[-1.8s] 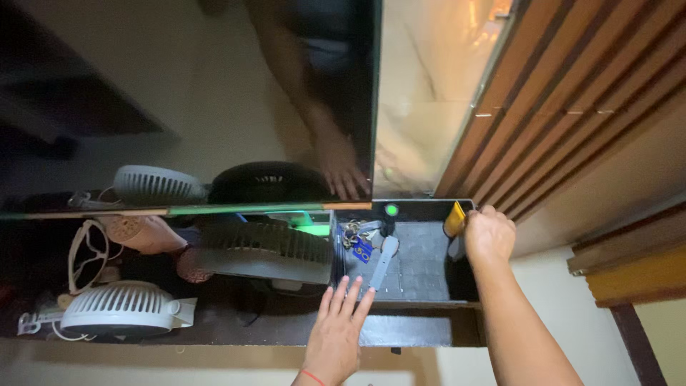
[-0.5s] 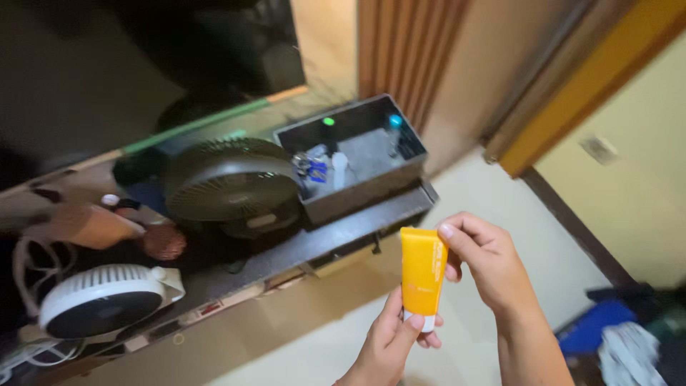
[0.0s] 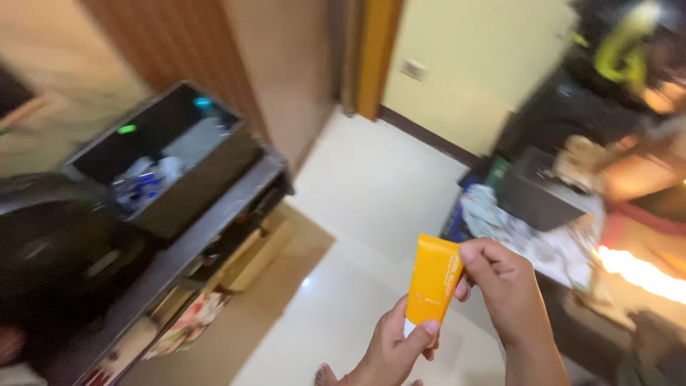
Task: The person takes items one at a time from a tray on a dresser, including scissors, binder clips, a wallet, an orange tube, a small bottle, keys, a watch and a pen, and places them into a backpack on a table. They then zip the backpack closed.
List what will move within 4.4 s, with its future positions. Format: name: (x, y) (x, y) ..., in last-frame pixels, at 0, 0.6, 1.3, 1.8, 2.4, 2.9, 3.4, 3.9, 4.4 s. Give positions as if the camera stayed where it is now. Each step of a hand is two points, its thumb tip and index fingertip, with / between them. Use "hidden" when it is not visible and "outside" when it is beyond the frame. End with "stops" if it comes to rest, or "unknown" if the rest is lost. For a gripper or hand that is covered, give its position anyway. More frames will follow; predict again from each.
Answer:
orange tube with white cap: (432, 283) outside outside outside hidden hidden hidden hidden outside
olive green backpack: (656, 348) (656, 348) outside outside outside outside outside outside outside
left hand: (434, 322)/(439, 304) outside outside outside outside outside outside outside outside
right hand: (464, 255)/(454, 262) outside outside outside outside outside outside outside outside

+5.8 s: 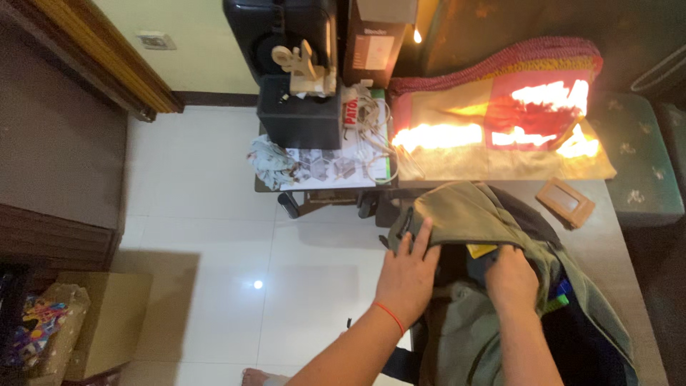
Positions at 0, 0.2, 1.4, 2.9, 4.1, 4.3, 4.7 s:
small clear bottle with teal cap: hidden hidden outside outside outside (97, 329) (343, 320)
olive green backpack: (504, 287) (494, 273) hidden hidden hidden (304, 278) (304, 278)
left hand: (427, 269)/(437, 245) (420, 284)/(431, 246) outside outside (105, 323)/(94, 296) (194, 304)/(191, 275) (373, 311)/(378, 267)
right hand: (489, 254)/(501, 245) (467, 252)/(484, 225) (38, 353)/(15, 336) outside (117, 332)/(96, 295) (196, 319)/(189, 276) (364, 312)/(378, 280)

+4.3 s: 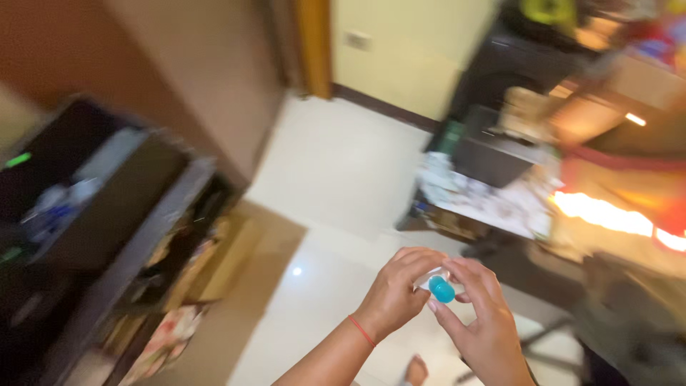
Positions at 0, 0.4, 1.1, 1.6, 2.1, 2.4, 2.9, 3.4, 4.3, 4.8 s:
small clear bottle with teal cap: (439, 286) (677, 380) (659, 344) hidden hidden hidden hidden hidden hidden hidden
olive green backpack: (632, 322) (632, 322) outside outside (625, 282) stops
left hand: (423, 287)/(443, 262) (599, 370)/(624, 332) (628, 362)/(654, 330) (606, 380)/(634, 355) (537, 309)/(547, 262) (419, 279)/(403, 233) (265, 285)/(223, 252) (173, 276)/(116, 259) (130, 237)/(82, 212) (125, 238)/(86, 212)
right hand: (432, 304)/(445, 263) (601, 369)/(628, 345) (631, 331)/(619, 315) (620, 345)/(637, 333) (607, 305)/(631, 270) (446, 266)/(460, 220) (282, 274)/(270, 236) (182, 260)/(155, 226) (152, 186)/(123, 169) (134, 177)/(141, 174)

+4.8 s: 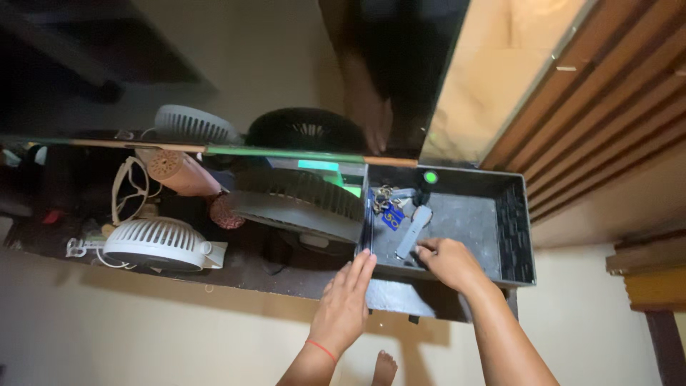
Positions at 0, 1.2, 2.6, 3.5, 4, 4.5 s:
bunch of keys with blue tag: (389, 208) (394, 200) outside hidden outside outside
left hand: (360, 297)/(370, 256) (356, 295)/(366, 249) outside unknown
right hand: (419, 251)/(422, 243) (402, 199)/(398, 189) outside unknown

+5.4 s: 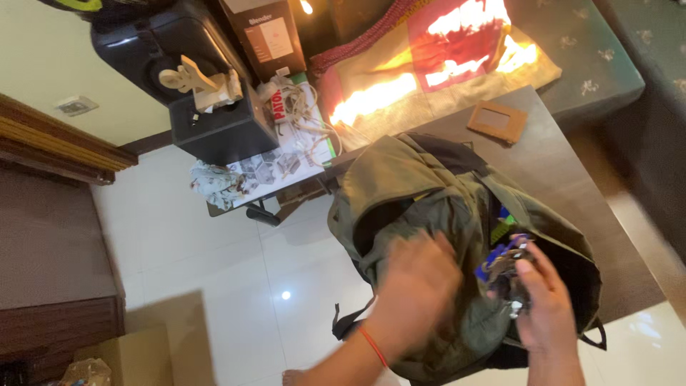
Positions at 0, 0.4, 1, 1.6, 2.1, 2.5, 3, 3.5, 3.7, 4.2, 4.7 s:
bunch of keys with blue tag: (507, 271) (566, 304) (491, 261) hidden hidden hidden hidden hidden hidden hidden hidden
olive green backpack: (456, 252) (449, 239) (483, 240) (477, 242) (485, 254) (468, 245) (469, 238) (460, 231) (472, 232) (443, 222) (443, 222)
left hand: (438, 295)/(450, 272) (443, 329)/(442, 321) (427, 295)/(448, 257) (424, 322)/(477, 266) (489, 377)/(520, 361) (486, 371)/(516, 357) (472, 364)/(504, 343) (488, 329)/(490, 280) (494, 344)/(488, 296) (385, 369)/(384, 327) outside/(135, 357)
right hand: (522, 265)/(515, 242) (593, 297)/(586, 274) (491, 270)/(494, 247) (483, 206)/(479, 192) (469, 226)/(461, 211) (517, 250)/(513, 237) (524, 243)/(524, 232) (537, 240)/(541, 228) (555, 241)/(560, 229) (526, 224)/(539, 205) (194, 327)/(178, 277)

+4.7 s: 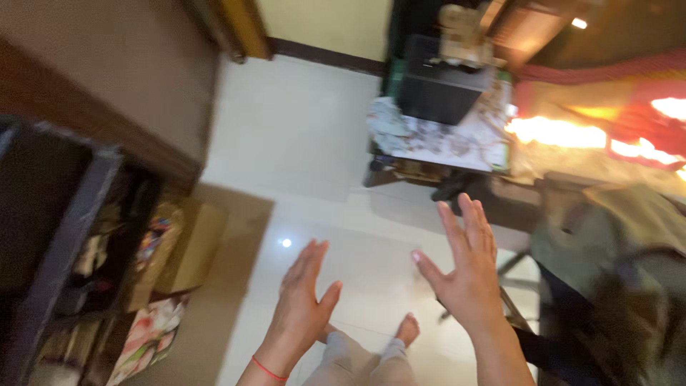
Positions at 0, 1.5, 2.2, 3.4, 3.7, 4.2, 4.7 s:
black flashlight with green button: hidden outside outside outside outside (105, 167) (292, 266)
left hand: (336, 285)/(321, 244) (47, 224)/outside (33, 225)/(4, 211) (38, 216)/outside (42, 214)/outside (149, 184)/(88, 151) (295, 252)/(294, 233)
right hand: (415, 253)/(442, 203) (62, 195)/(9, 174) (36, 181)/(37, 181) outside outside (68, 170)/(46, 149) (271, 297)/(270, 263)

